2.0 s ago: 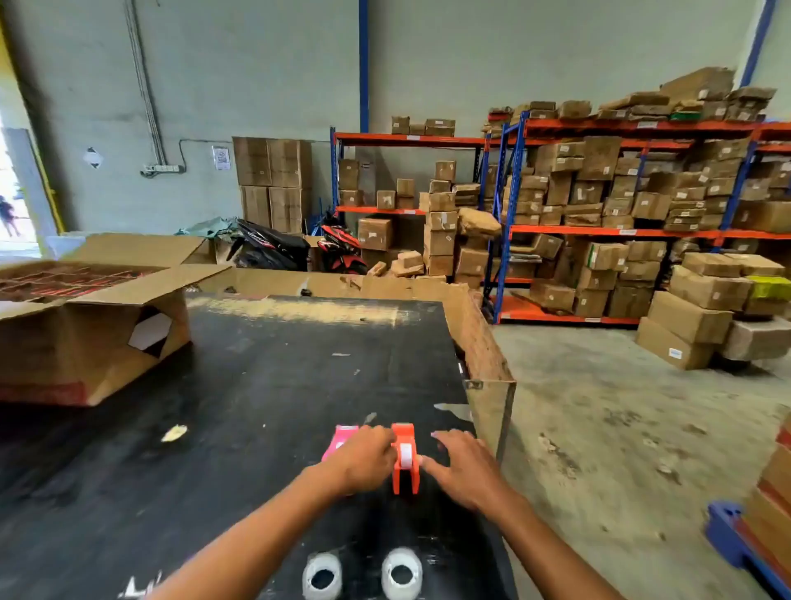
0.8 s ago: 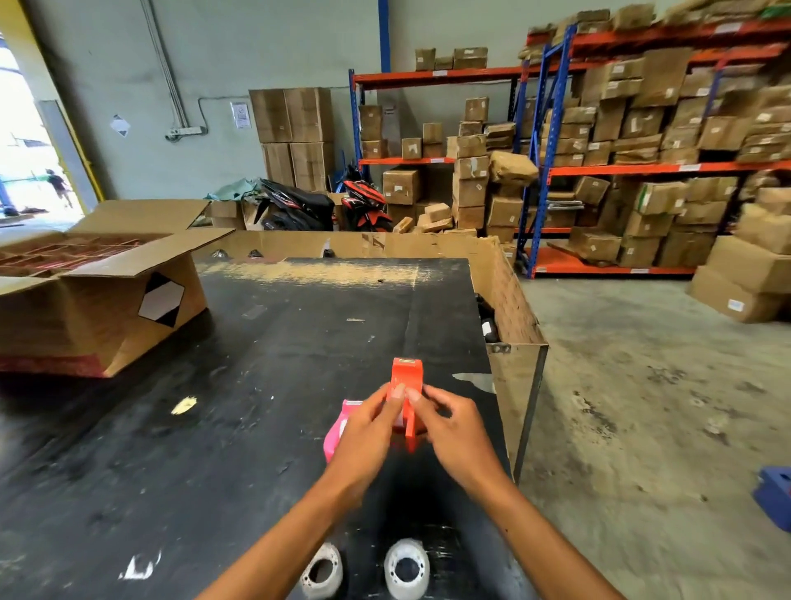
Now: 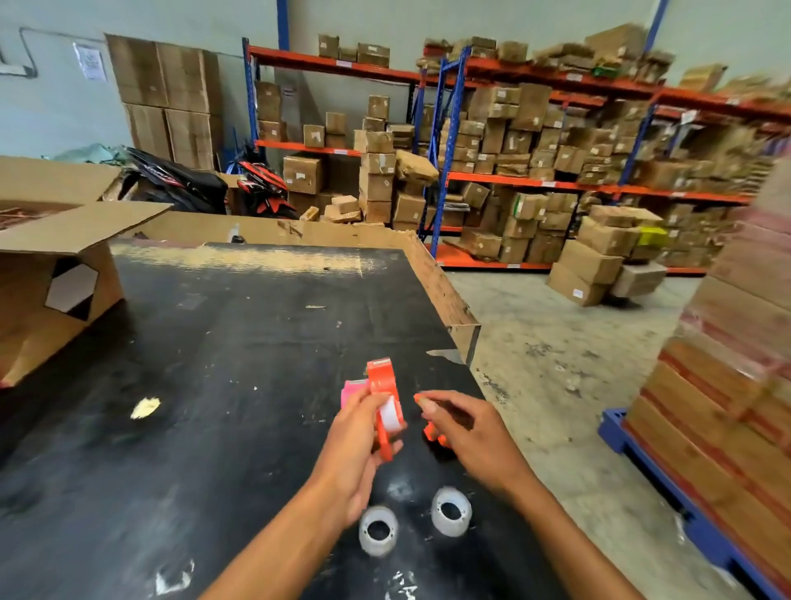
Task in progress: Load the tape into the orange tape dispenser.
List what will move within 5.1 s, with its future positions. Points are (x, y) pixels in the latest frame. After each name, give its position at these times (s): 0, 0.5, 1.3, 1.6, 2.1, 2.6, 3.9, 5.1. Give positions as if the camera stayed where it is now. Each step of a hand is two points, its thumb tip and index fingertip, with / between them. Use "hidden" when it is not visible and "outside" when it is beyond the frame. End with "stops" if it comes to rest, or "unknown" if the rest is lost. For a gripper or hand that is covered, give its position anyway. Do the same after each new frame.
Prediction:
orange tape dispenser body: (384, 398) (441, 423) (364, 468) (369, 462) (334, 431) (354, 420) (410, 384) (419, 393)
orange dispenser side plate: (434, 429) (449, 423) (476, 413) (476, 413) (441, 422) (418, 429) (444, 387) (455, 404)
clear tape roll: (451, 511) (451, 511) (429, 465) (425, 477) (355, 446) (363, 435) (433, 403) (449, 410)
white empty tape core: (391, 414) (497, 447) (509, 529) stops
left hand: (392, 397)/(404, 391) (446, 411)/(457, 418) (396, 464)/(402, 468) (405, 463)/(397, 457) (347, 428)/(355, 424) (351, 415)/(358, 413) (422, 377)/(438, 380) (441, 387)/(440, 376)
right hand: (422, 405)/(414, 402) (497, 463)/(499, 451) (433, 477)/(429, 426) (442, 501)/(426, 439) (405, 427)/(400, 408) (416, 445)/(430, 420) (450, 404)/(432, 384) (457, 384)/(450, 370)

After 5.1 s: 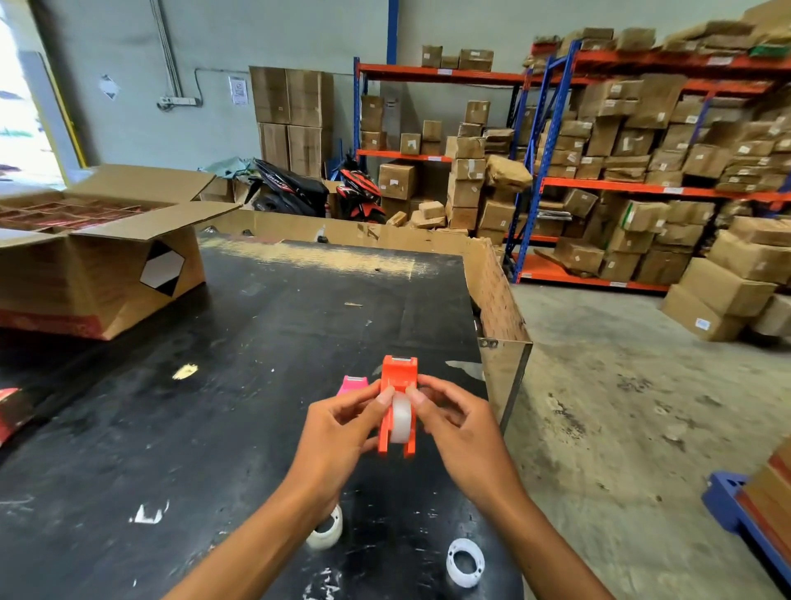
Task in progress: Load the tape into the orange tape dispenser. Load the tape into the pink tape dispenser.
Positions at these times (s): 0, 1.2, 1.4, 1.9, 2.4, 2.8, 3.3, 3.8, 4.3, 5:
orange tape dispenser body: (398, 398) (406, 380) (410, 385) (414, 391) (422, 405) (414, 409) (401, 408) stops
orange dispenser side plate: (412, 414) (421, 392) (425, 396) (429, 404) (431, 417) (427, 424) hidden hidden hidden (423, 426)
pink tape dispenser: (352, 387) (352, 387) (352, 387) (352, 387) (352, 387) (352, 387) (342, 409) (346, 405) (350, 399) (350, 399)
clear tape roll: (400, 418) (406, 397) (412, 404) (416, 410) (425, 412) (420, 415) hidden hidden hidden (418, 413)
white empty tape core: (348, 404) (348, 404) (348, 404) (348, 404) (348, 404) (348, 404) (347, 404) (371, 394) (383, 411) (380, 532)
left hand: (391, 392)/(400, 382) (409, 381)/(418, 361) (413, 396)/(417, 364) (415, 407)/(413, 367) (421, 396)/(423, 403) (413, 405)/(414, 420) (344, 437)/(354, 414) (344, 437)/(344, 408) (378, 395)/(384, 405) (295, 488)/(296, 479)
right hand: (405, 392)/(401, 376) (421, 333)/(419, 332) (431, 323)/(428, 329) (428, 340)/(426, 343) (434, 398)/(422, 411) (429, 400)/(419, 410) (349, 416)/(346, 415) (357, 403)/(364, 396) (370, 420)/(377, 386) (353, 551)/(357, 505)

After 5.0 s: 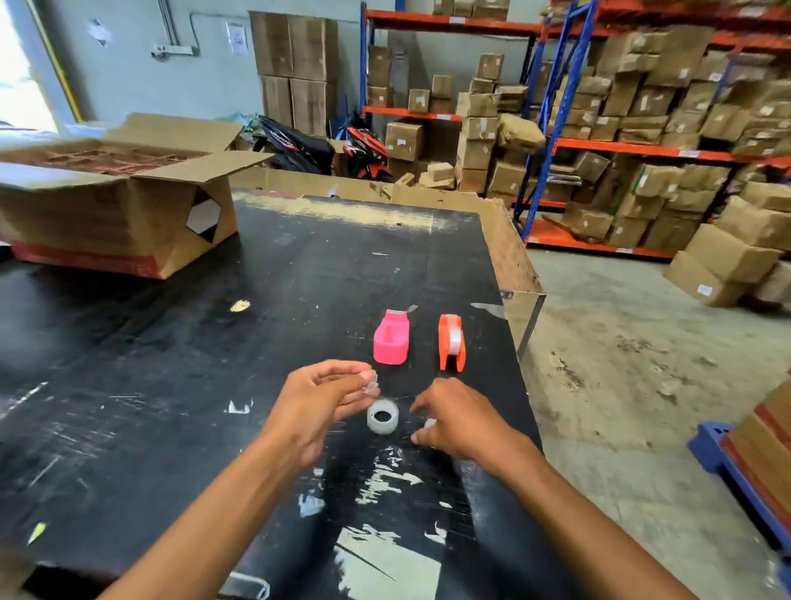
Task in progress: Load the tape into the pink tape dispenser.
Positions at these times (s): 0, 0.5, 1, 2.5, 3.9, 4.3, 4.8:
clear tape roll: (383, 416) (369, 374) (394, 344) (394, 321) (392, 326) (402, 329) (402, 329)
small translucent plastic spindle: (370, 382) (346, 372) (381, 342) hidden hidden hidden hidden
left hand: (372, 377)/(372, 371) (342, 367)/(348, 363) (382, 337)/(400, 333) (379, 327)/(384, 322) (382, 332)/(385, 324) (382, 332)/(386, 323) (384, 331)/(396, 318)
right hand: (412, 433)/(411, 404) (367, 380)/(375, 345) (387, 354)/(411, 308) (390, 318)/(398, 329) (388, 331)/(393, 328) (392, 305)/(395, 308) (399, 317)/(398, 322)

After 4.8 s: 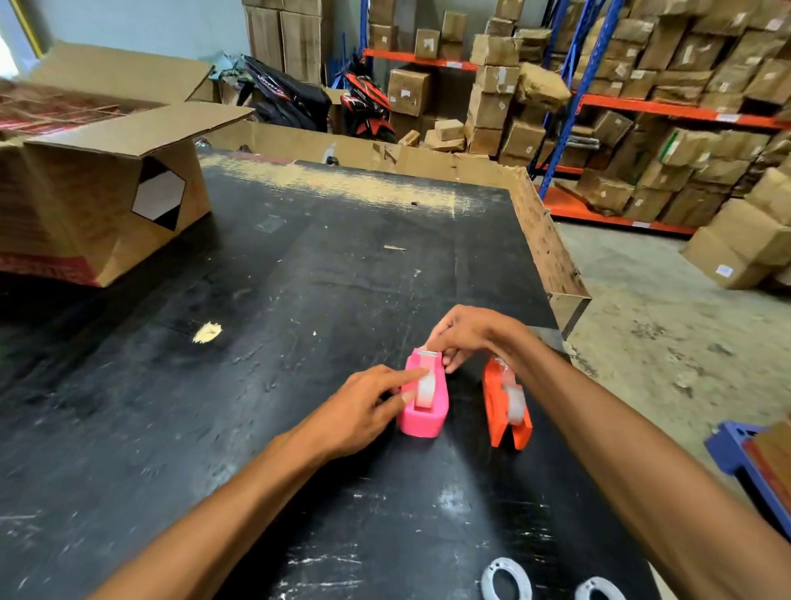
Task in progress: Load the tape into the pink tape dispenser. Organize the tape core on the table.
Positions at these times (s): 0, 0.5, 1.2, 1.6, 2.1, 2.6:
pink tape dispenser: (424, 396) (444, 389) stops
white empty tape core: (599, 590) (599, 590) (599, 590) (540, 587) (375, 418) (376, 401)
white empty tape core: (506, 581) (506, 581) (506, 581) (431, 564) (298, 418) (327, 394)
left hand: (413, 389)/(428, 365) (428, 390)/(447, 364) (566, 597)/(556, 514) outside/(458, 542) (309, 432)/(313, 411) (338, 409)/(341, 359)
right hand: (427, 352)/(426, 359) (504, 353)/(502, 340) outside/(604, 571) outside/(542, 591) (363, 431)/(377, 415) (366, 402)/(383, 389)

